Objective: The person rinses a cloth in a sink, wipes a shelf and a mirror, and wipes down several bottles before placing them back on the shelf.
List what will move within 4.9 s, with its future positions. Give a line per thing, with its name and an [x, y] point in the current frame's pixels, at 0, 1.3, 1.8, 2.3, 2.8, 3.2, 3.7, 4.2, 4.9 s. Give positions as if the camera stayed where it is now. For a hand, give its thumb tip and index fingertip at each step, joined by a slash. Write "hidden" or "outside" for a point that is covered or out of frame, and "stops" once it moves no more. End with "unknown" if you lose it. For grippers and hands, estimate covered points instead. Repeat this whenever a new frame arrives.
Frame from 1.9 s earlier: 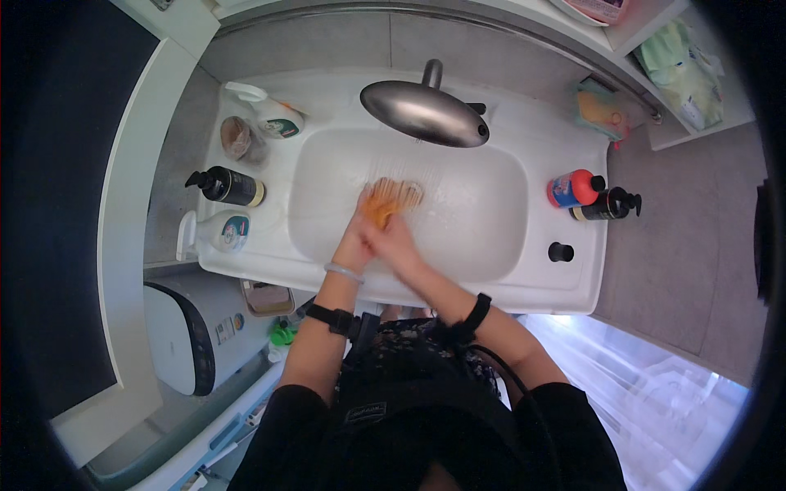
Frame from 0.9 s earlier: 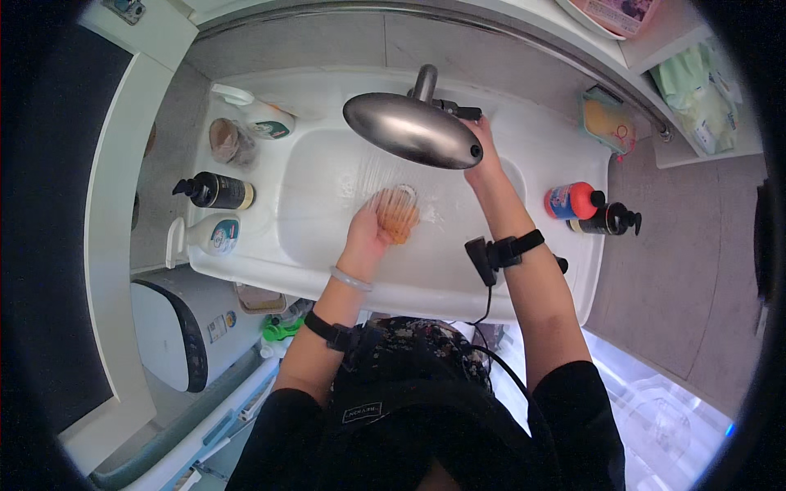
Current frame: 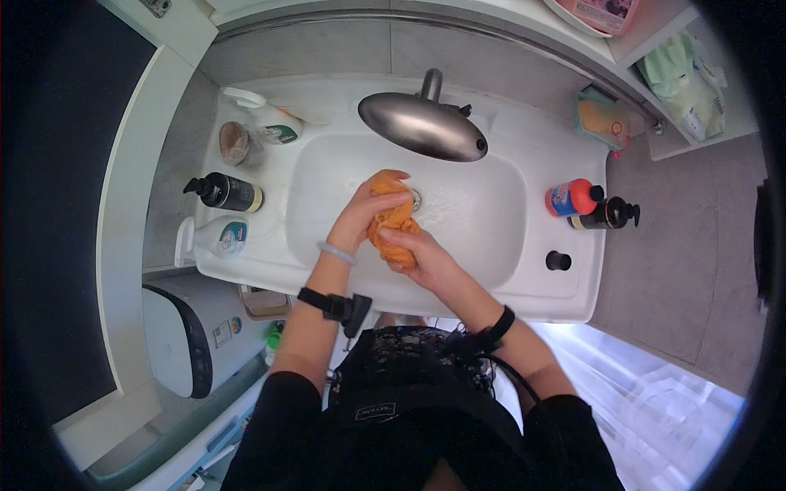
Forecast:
orange cloth: [393, 225] [391, 221] [402, 234] [394, 228] [428, 219] [456, 212] [480, 210] outside hidden
left hand: [395, 185]/[400, 171] [399, 201]/[393, 202] [378, 193]/[409, 171] [420, 182]/[423, 179] [404, 206]/[397, 207] [396, 211]/[398, 196] [333, 204]/[346, 174] [164, 199]/[222, 93] [297, 171]/[323, 172]
right hand: [386, 235]/[380, 227] [383, 235]/[399, 217] [401, 230]/[384, 241] [376, 242]/[384, 241] [398, 253]/[412, 249] [489, 207]/[476, 218] [576, 217]/[534, 191] unknown

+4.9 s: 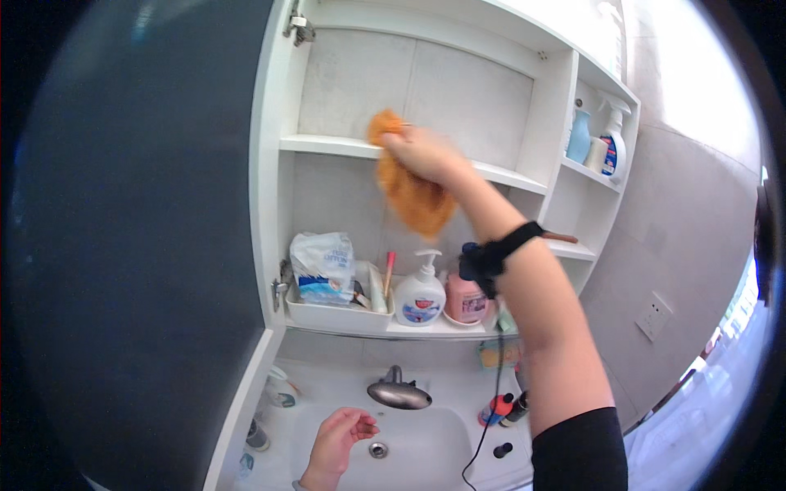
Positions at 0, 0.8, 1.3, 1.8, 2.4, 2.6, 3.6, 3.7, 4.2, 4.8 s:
orange cloth: [409, 187] [484, 219] [313, 185] [275, 117] [80, 180] [170, 454] [552, 465] [542, 462] [513, 457] [535, 467]
small black container: [502, 450] [502, 450] [502, 450] [502, 450] [502, 450] [502, 450] [515, 452] [525, 453] [488, 275] [501, 141]
left hand: [354, 414]/[365, 415] [412, 417]/[421, 420] [312, 444]/[322, 444] [288, 448]/[264, 428] [278, 445]/[265, 430] [279, 442]/[267, 428] [519, 458]/[509, 449] [528, 457]/[519, 451] [483, 294]/[481, 253] [500, 148]/[480, 136]
right hand: [390, 138]/[404, 152] [518, 193]/[504, 185] [351, 149]/[331, 140] [278, 26]/[285, 31] [54, 277]/[38, 237] [184, 490]/[144, 475] [567, 460]/[557, 456] [555, 458]/[545, 454] [519, 449]/[514, 440] [539, 458]/[537, 451]

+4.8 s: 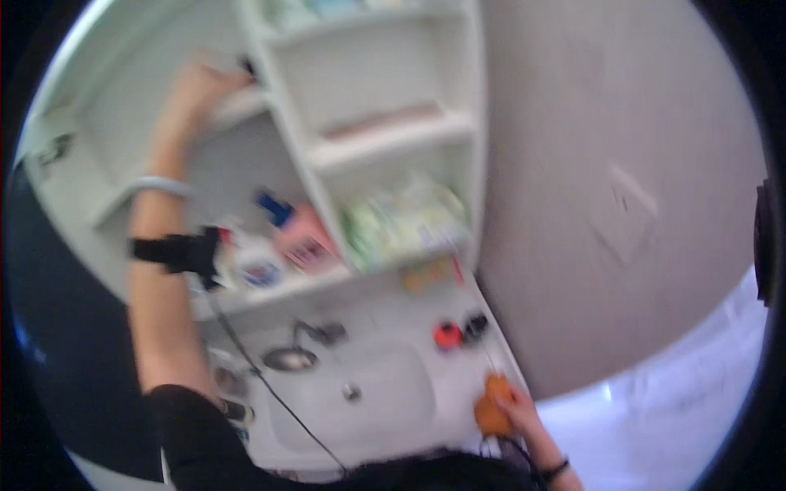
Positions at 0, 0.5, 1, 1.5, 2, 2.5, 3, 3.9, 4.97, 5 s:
orange cloth: [494, 409] [492, 402] [464, 391] [428, 399] [399, 445] [449, 409] [482, 408] [472, 376] [357, 400] [360, 398]
small black container: [247, 68] hidden hidden hidden hidden [259, 81] stops
red bottle with blue label: [447, 335] [433, 341] [442, 372] [405, 430] [360, 398] [140, 111] [226, 76] stops
black pump bottle with gold band: [474, 328] [474, 328] [474, 328] [474, 328] [474, 328] [474, 328] [474, 328] [452, 363] [332, 407] [335, 404]
left hand: [240, 79]/[228, 78] [439, 357]/[413, 333] [459, 385]/[439, 356] [424, 445]/[399, 407] [382, 423]/[341, 380] [139, 98]/[121, 92] [182, 61]/[142, 72] [473, 375]/[460, 354] [365, 415]/[327, 395] [364, 410]/[324, 393]
right hand: [495, 399]/[496, 386] [497, 409]/[498, 399] [458, 422]/[459, 405] [430, 409]/[434, 393] [413, 420]/[395, 405] [464, 404]/[454, 388] [495, 403]/[487, 390] [473, 397]/[476, 375] [352, 413]/[350, 387] [352, 413]/[353, 386]

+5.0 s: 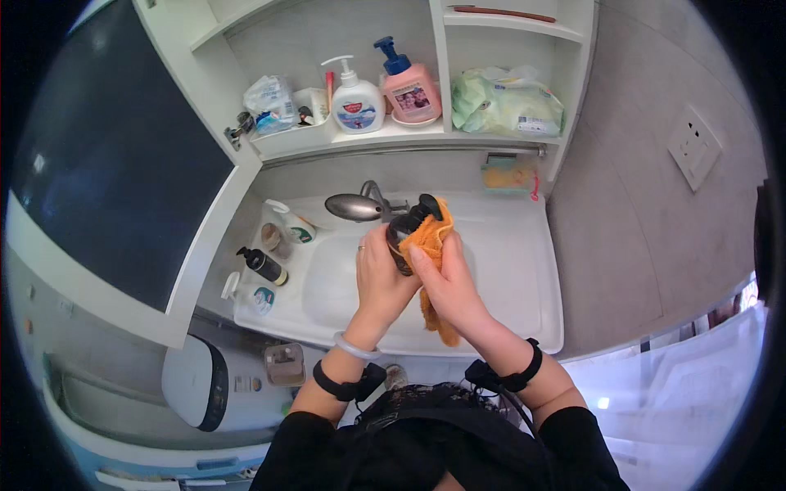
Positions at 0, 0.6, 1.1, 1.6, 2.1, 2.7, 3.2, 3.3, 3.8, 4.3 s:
orange cloth: [430, 239] [427, 243] [404, 247] [407, 295] [404, 222] [342, 82] [469, 173] [480, 175] [487, 294] [454, 316]
black pump bottle with gold band: [400, 242] [406, 296] [373, 237] [372, 226] [355, 205] [278, 11] outside outside outside outside
left hand: [425, 263]/[393, 228] [403, 311]/[434, 266] [388, 226]/[374, 212] [345, 196]/[364, 169] [339, 153]/[350, 173] [302, 1]/outside outside outside [347, 135]/[341, 109] [264, 300]/[249, 308]
right hand: [417, 251]/[426, 228] [434, 261]/[400, 225] [395, 270]/[404, 237] [430, 245]/[405, 244] [376, 251]/[397, 208] [324, 84]/[359, 37] [464, 147]/[487, 120] [480, 158]/[506, 140] [500, 269]/[497, 259] [470, 287]/[463, 286]

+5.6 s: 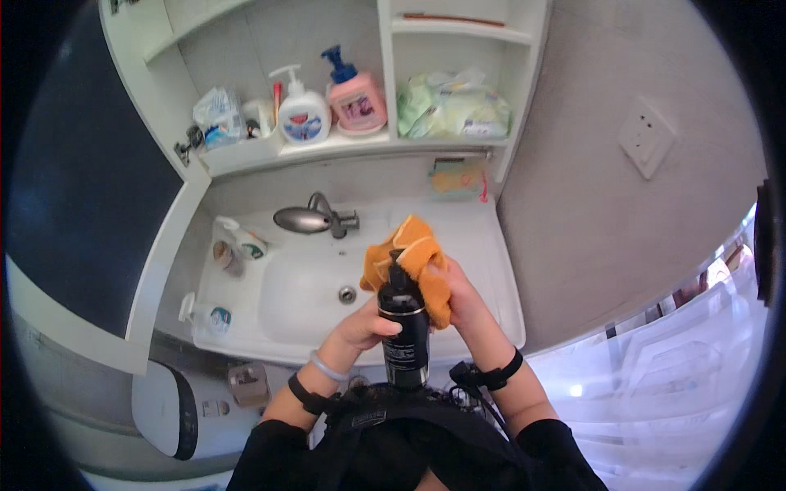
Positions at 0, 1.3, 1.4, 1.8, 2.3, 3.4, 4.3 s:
orange cloth: [415, 260] [409, 268] [402, 271] [384, 262] [425, 236] [426, 241] [455, 285]
black pump bottle with gold band: [404, 329] [340, 242] [341, 249] [379, 254] [462, 222] outside hidden
left hand: [404, 331]/[428, 301] [318, 191]/[317, 193] [341, 200]/[343, 206] [352, 201]/[351, 192] [443, 193]/[424, 148] outside [253, 262]/[249, 260]
right hand: [426, 273]/[411, 252] [386, 291]/[399, 257] [370, 298]/[383, 261] [380, 258]/[358, 253] [416, 216]/[393, 208] [434, 212]/[426, 205] [465, 266]/[460, 258]

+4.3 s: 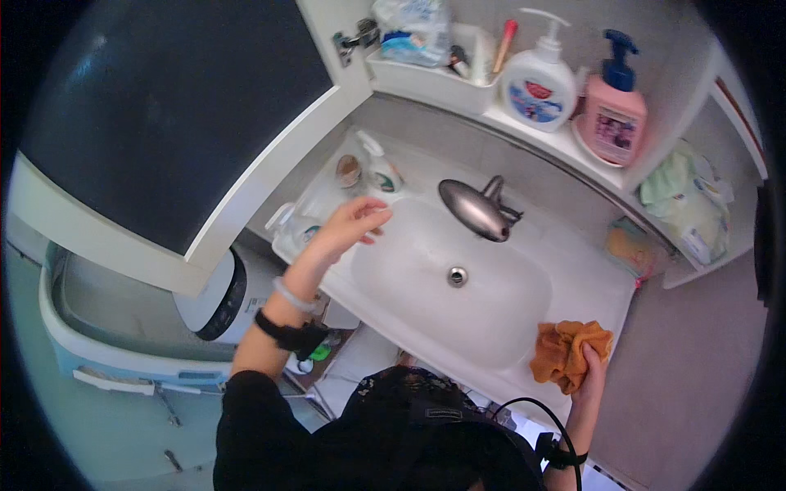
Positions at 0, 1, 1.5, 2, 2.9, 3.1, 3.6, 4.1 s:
orange cloth: [567, 352] [539, 364] [558, 375] [565, 384] [554, 394] [546, 399] [544, 373] [527, 375]
clear plastic container with brown top: [350, 173] [336, 193] hidden outside outside outside hidden hidden
flat white and orange packet: hidden [374, 163] hidden hidden hidden hidden hidden [404, 180]
left hand: [386, 218]/[380, 207] [349, 218]/[331, 201] unknown
right hand: [589, 345]/[588, 328] [568, 364]/[578, 343] [582, 374]/[588, 356] [591, 382]/[595, 366] [575, 396]/[585, 377] [574, 399]/[587, 381] [575, 375]/[583, 360] [555, 376]/[566, 363]

